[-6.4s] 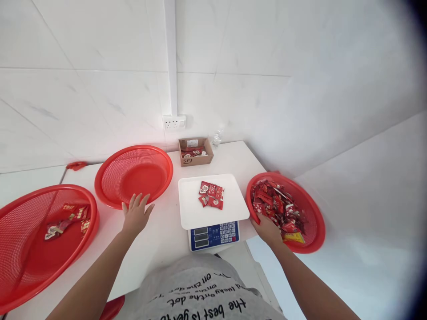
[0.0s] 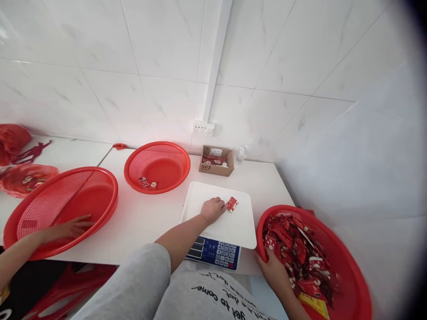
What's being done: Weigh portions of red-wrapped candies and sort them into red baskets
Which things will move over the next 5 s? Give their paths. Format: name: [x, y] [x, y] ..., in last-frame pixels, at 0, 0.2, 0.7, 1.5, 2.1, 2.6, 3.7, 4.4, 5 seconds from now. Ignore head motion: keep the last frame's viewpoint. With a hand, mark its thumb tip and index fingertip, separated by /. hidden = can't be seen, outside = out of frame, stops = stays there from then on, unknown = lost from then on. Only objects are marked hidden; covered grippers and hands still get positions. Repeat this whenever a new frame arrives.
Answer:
small red-wrapped candies: [230, 204] [232, 203] [204, 189] [163, 170] stops
red packet with yellow lettering and barcode: hidden hidden hidden hidden [289, 243] [237, 210] [224, 213] [216, 208] [216, 208]
narrow red candy packet: hidden hidden hidden hidden hidden [240, 227] [212, 204] [207, 199] [207, 199]
left hand: [226, 206]/[225, 207] [234, 211]/[233, 201] [228, 208]/[232, 205] [182, 184]/[178, 176] [207, 209]/[205, 201] [247, 222]/[237, 210] [217, 204]/[209, 193] [216, 207]/[213, 194] [217, 212]/[223, 205]
right hand: [256, 251]/[257, 249] [256, 251]/[258, 248] [257, 251]/[258, 248] [266, 255]/[269, 236] [295, 250]/[294, 242] [247, 212]/[243, 209] [236, 212]/[233, 210] [274, 236]/[272, 225] [276, 240]/[278, 227]

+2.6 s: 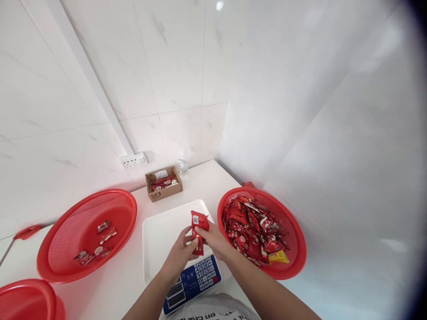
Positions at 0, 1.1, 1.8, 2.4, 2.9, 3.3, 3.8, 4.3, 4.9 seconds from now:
red packet with yellow lettering and barcode: [200, 222] [192, 232] [183, 232] stops
narrow red candy packet: [197, 244] [168, 237] [164, 234] stops
left hand: [198, 236]/[193, 227] [171, 235]/[163, 227] [175, 237]/[169, 223] [181, 239]/[186, 227] [179, 242]/[183, 228] [178, 243]/[182, 230] [178, 244]/[182, 230] [179, 248]/[180, 229] [110, 240]/[96, 234]
right hand: [195, 226]/[196, 223] [190, 230]/[190, 229] [230, 228]/[227, 218] [238, 228]/[235, 215] [260, 207]/[261, 202] [232, 227]/[227, 216] [240, 227]/[236, 226] [242, 227]/[238, 218] [238, 240]/[229, 234]

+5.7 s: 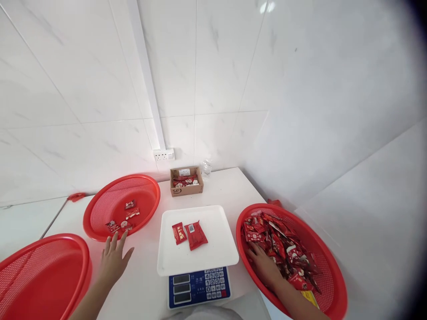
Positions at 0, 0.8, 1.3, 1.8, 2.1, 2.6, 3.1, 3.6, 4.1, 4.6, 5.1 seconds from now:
red packet with yellow lettering and barcode: [195, 235] [195, 235] [195, 235] [195, 235] [195, 235] [195, 235] [195, 235] [195, 235] [195, 235] [198, 227] [202, 221]
dark red candy packet: hidden hidden hidden hidden [263, 243] [219, 219] [189, 246] stops
left hand: [130, 243]/[125, 231] [157, 238]/[153, 222] [169, 245]/[168, 228] [167, 251]/[168, 234] [169, 252]/[171, 235] [188, 251]/[191, 233] [188, 227]/[190, 216] [198, 253]/[195, 229] [196, 255]/[194, 232] [195, 258]/[193, 234] [189, 255]/[187, 232]
right hand: [256, 261]/[244, 250] [267, 242]/[268, 241] [248, 253]/[247, 242] [247, 251]/[244, 250] [259, 246]/[257, 238] [216, 225]/[216, 219] [197, 256]/[193, 241] [206, 245]/[202, 228] [200, 241]/[196, 229] [198, 229]/[198, 218] [200, 223]/[199, 214]

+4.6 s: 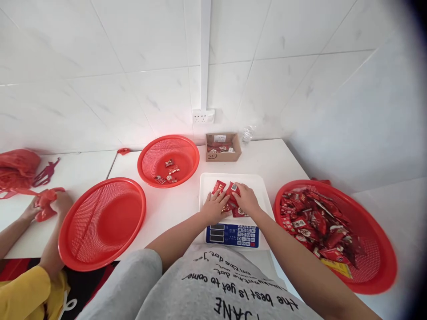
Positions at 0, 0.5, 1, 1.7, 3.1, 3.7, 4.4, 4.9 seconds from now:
red plastic basket: [169, 161] [169, 161] [169, 161] [169, 161] [158, 165] [126, 165] [110, 167] [112, 165]
red plastic basket: [103, 223] [103, 223] [103, 223] [93, 230] [159, 219] stops
red packet with yellow lettering and barcode: [234, 190] [242, 186] [238, 187] stops
left hand: [232, 214]/[229, 196] [228, 211]/[224, 192] [168, 190]/[161, 181] [151, 190]/[142, 186] [147, 198]/[151, 187] [132, 191]/[126, 184] [126, 186]/[118, 183] [128, 183]/[119, 180]
right hand: [235, 192]/[234, 182] [240, 187]/[238, 179] [219, 214]/[221, 198] [249, 209]/[254, 198] [280, 223]/[286, 218] [283, 224]/[287, 220] stops

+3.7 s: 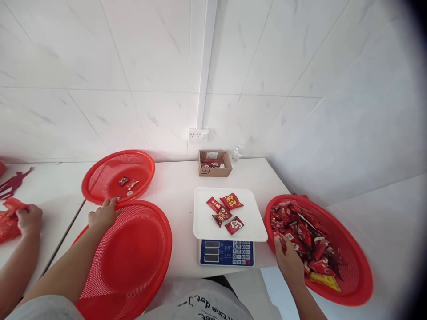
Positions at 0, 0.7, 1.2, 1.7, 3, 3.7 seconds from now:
red plastic basket: [119, 177] [101, 179] [104, 176] [108, 177] stops
dark red candy packet: [222, 216] [222, 216] [222, 216] [222, 216] [238, 207] [239, 207]
left hand: [123, 206]/[115, 198] [117, 200]/[106, 197] [119, 197]/[108, 194] [190, 227]/[179, 207] [218, 210]/[217, 207] [229, 225]/[231, 215]
right hand: [276, 237]/[278, 234] [278, 236]/[280, 234] [277, 237]/[277, 234] [248, 230]/[248, 218] [233, 211]/[234, 198] [233, 212]/[231, 199]

